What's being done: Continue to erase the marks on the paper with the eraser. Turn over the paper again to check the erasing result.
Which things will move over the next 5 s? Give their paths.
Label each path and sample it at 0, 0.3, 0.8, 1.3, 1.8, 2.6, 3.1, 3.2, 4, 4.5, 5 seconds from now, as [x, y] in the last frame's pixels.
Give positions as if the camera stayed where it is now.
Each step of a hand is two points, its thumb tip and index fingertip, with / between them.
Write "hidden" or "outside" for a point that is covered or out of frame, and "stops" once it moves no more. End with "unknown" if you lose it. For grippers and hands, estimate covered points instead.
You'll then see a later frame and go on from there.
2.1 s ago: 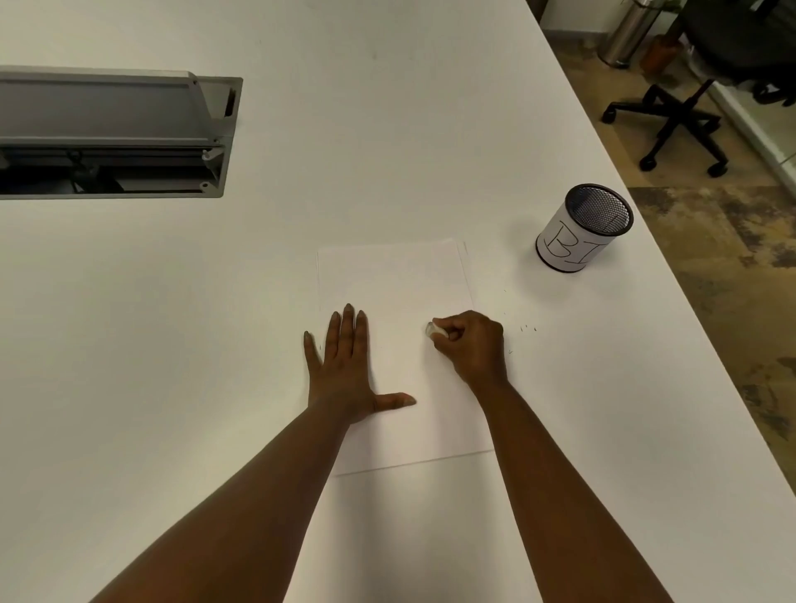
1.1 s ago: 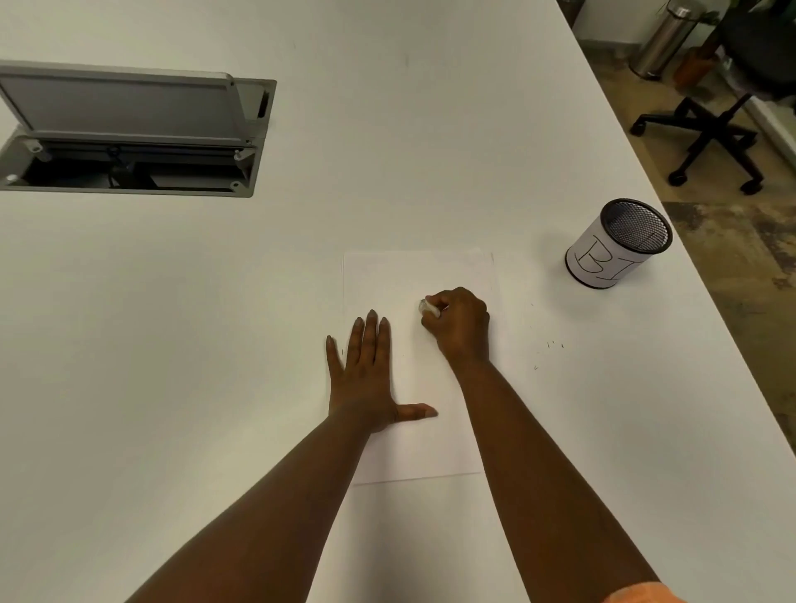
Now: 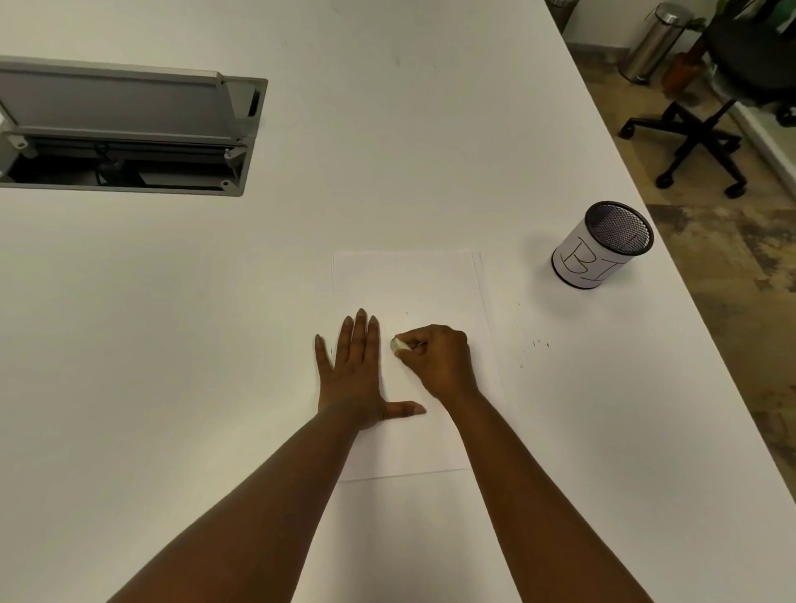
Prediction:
small white eraser: [399, 344] [392, 344] [430, 299] [437, 325] [407, 383] [397, 364] [392, 324] [392, 323] [438, 344] [466, 342] [460, 372]
left hand: [426, 405]/[369, 313] [425, 403]/[370, 314] [425, 405]/[369, 315] [425, 404]/[369, 314] [421, 403]/[369, 313] [423, 398]/[360, 311] [416, 398]/[361, 311] [416, 398]/[362, 310] [419, 396]/[365, 311] [457, 339]/[483, 349] [408, 343]/[409, 345]
right hand: [394, 342]/[398, 341] [389, 345]/[391, 341] [427, 299]/[433, 299] [434, 324]/[440, 323] [400, 386]/[405, 382] [392, 365]/[394, 362] [392, 318]/[394, 327] [389, 318]/[394, 321] [435, 341]/[442, 339] [470, 333]/[462, 329] [462, 370]/[451, 352]

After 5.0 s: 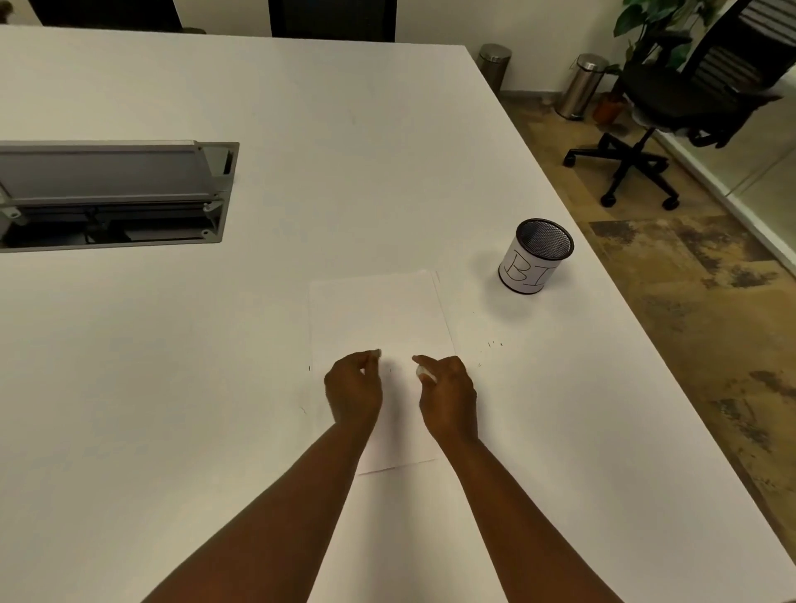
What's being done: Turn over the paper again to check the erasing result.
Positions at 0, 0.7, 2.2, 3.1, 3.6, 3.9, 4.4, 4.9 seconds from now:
small white eraser: [424, 373] hidden [453, 380] [420, 322] [437, 317] [488, 333] [501, 331] [401, 302]
stack of white paper sheets: [389, 364] [383, 365] [394, 362] [420, 297] [436, 341] [437, 329] [410, 321] [392, 331]
left hand: [375, 351]/[378, 355] [330, 383]/[306, 386] [363, 396]/[326, 398] [410, 316]/[415, 318] [417, 321]/[429, 317] [409, 325]/[419, 315] [385, 319]/[376, 293] [388, 289]/[405, 288]
right hand: [425, 371]/[415, 357] [454, 386]/[445, 363] [457, 381]/[446, 363] [427, 317]/[404, 303] [436, 308]/[425, 316] [493, 328]/[482, 323] [505, 327]/[501, 320] [401, 301]/[409, 295]

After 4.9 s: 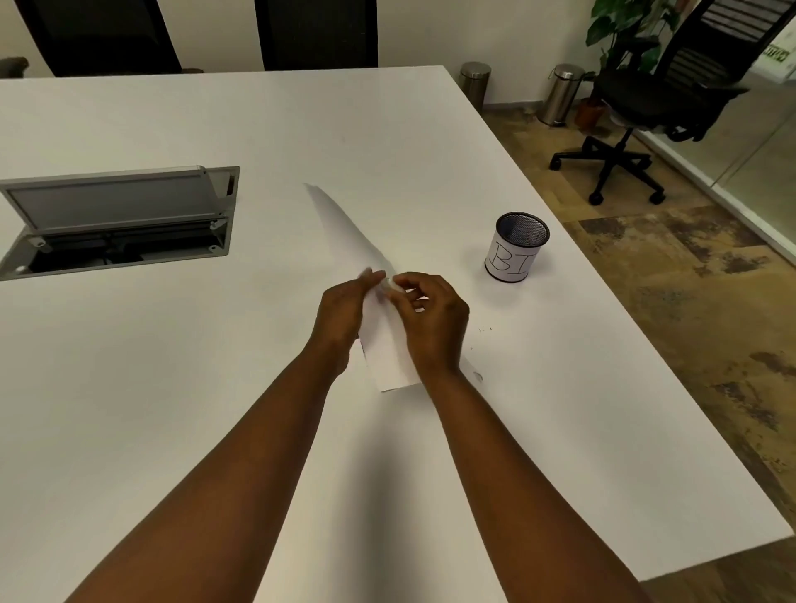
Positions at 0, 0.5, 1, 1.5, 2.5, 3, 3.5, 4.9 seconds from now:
small white eraser: [389, 285] [343, 284] [296, 246] [289, 232] [310, 227] [337, 223] [342, 226] [298, 346]
stack of white paper sheets: [383, 311] [393, 303] [325, 272] [310, 251] [328, 239] [360, 237] [371, 242] [359, 330]
left hand: [378, 275]/[392, 273] [347, 283]/[347, 271] [295, 243]/[293, 233] [288, 230]/[288, 217] [307, 224]/[314, 214] [334, 220]/[338, 208] [340, 223]/[342, 209] [298, 336]/[299, 333]
right hand: [390, 284]/[396, 279] [370, 321]/[358, 274] [255, 468]/[263, 421] [282, 409]/[299, 364] [404, 354]/[432, 344] [395, 374]/[418, 361] [444, 353]/[470, 345] [421, 364]/[431, 341]

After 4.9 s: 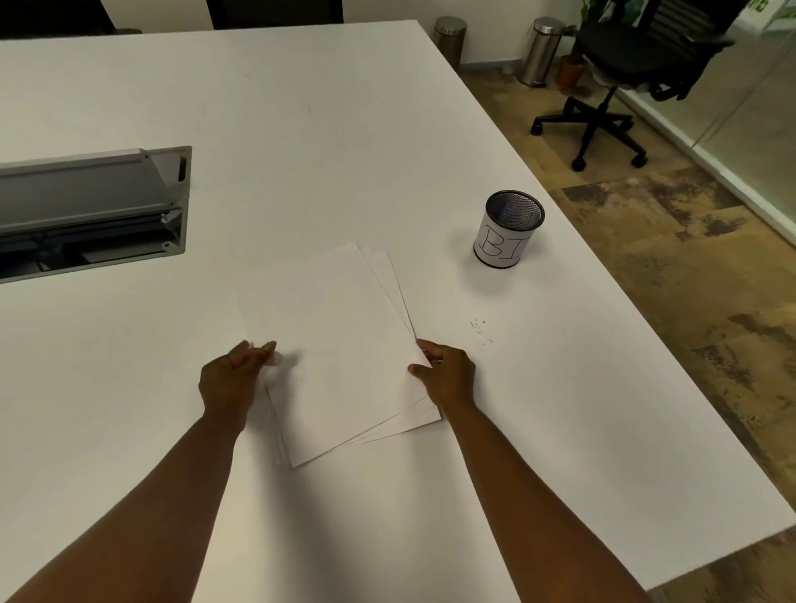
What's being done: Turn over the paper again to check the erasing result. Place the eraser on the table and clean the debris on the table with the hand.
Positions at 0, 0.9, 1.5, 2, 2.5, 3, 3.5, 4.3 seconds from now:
small white eraser: [272, 358] [272, 348] [314, 367] [370, 355] [435, 306] [420, 300] stops
left hand: [271, 346]/[272, 344] [270, 325]/[275, 342] [314, 350]/[310, 367] [370, 343]/[371, 352] [354, 345]/[339, 325] [357, 365]/[344, 332] stops
right hand: [411, 368]/[421, 340] [420, 351]/[431, 336] [428, 349]/[418, 343] [369, 367]/[374, 344] [432, 300]/[433, 290] [440, 310]/[425, 298] [425, 315]/[476, 301] [421, 358]/[452, 322]

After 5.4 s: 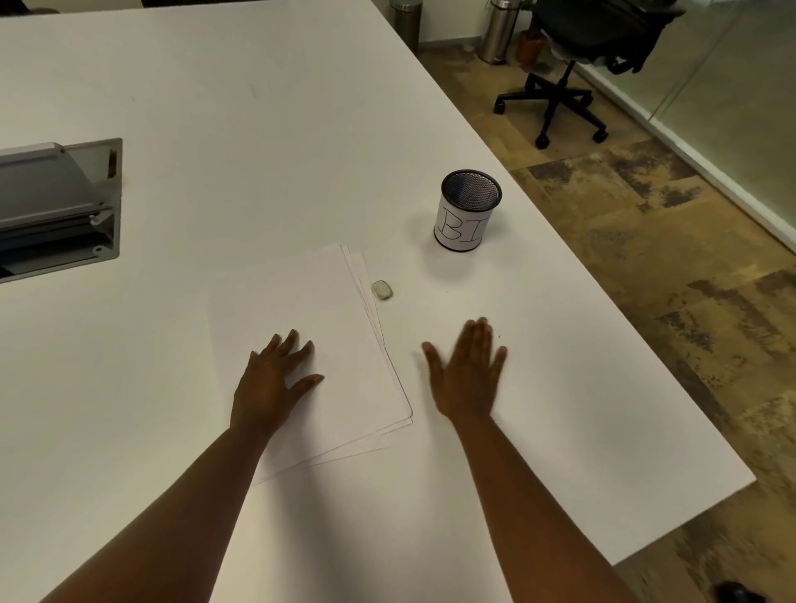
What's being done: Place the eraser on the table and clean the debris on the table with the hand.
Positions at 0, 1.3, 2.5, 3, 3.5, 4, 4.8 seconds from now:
dark eraser crumbs: [498, 336] [497, 337] [501, 340] [506, 344] hidden hidden [545, 386]
left hand: [318, 372]/[308, 337] [382, 421]/[338, 328] stops
right hand: [429, 343]/[475, 322] [383, 311]/[418, 279] [419, 322]/[465, 300] [428, 341]/[484, 329] [450, 348]/[511, 346] [467, 371]/[534, 377] [419, 344]/[478, 327]

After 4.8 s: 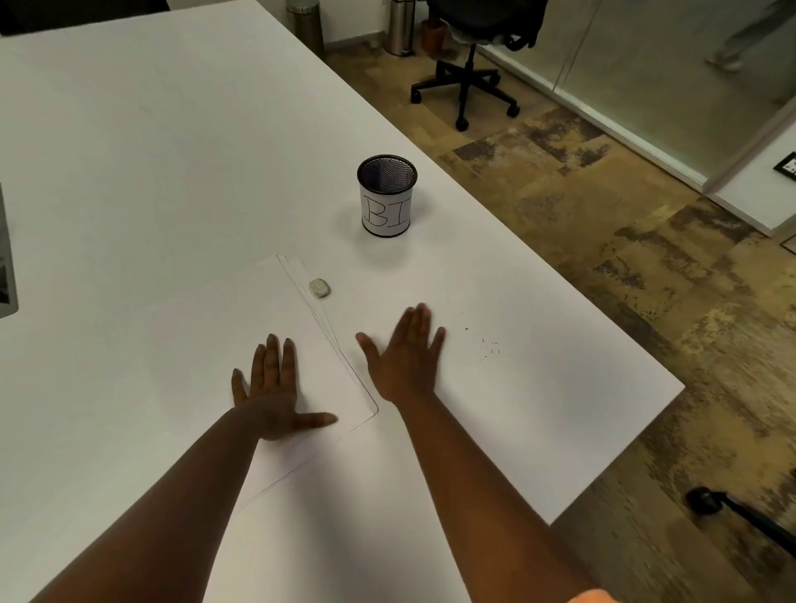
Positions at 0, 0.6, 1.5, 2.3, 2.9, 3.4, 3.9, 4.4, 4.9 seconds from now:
dark eraser crumbs: [489, 346] [489, 346] hidden [538, 381] [555, 393] [555, 393] [570, 401] [565, 398] [565, 398]
right hand: [364, 334]/[418, 305] [381, 381]/[419, 348] [422, 341]/[467, 314] [441, 358]/[496, 346] [439, 382]/[481, 342] [420, 391]/[461, 363] [460, 388]/[512, 366] [498, 350]/[485, 338] [381, 362]/[409, 327]

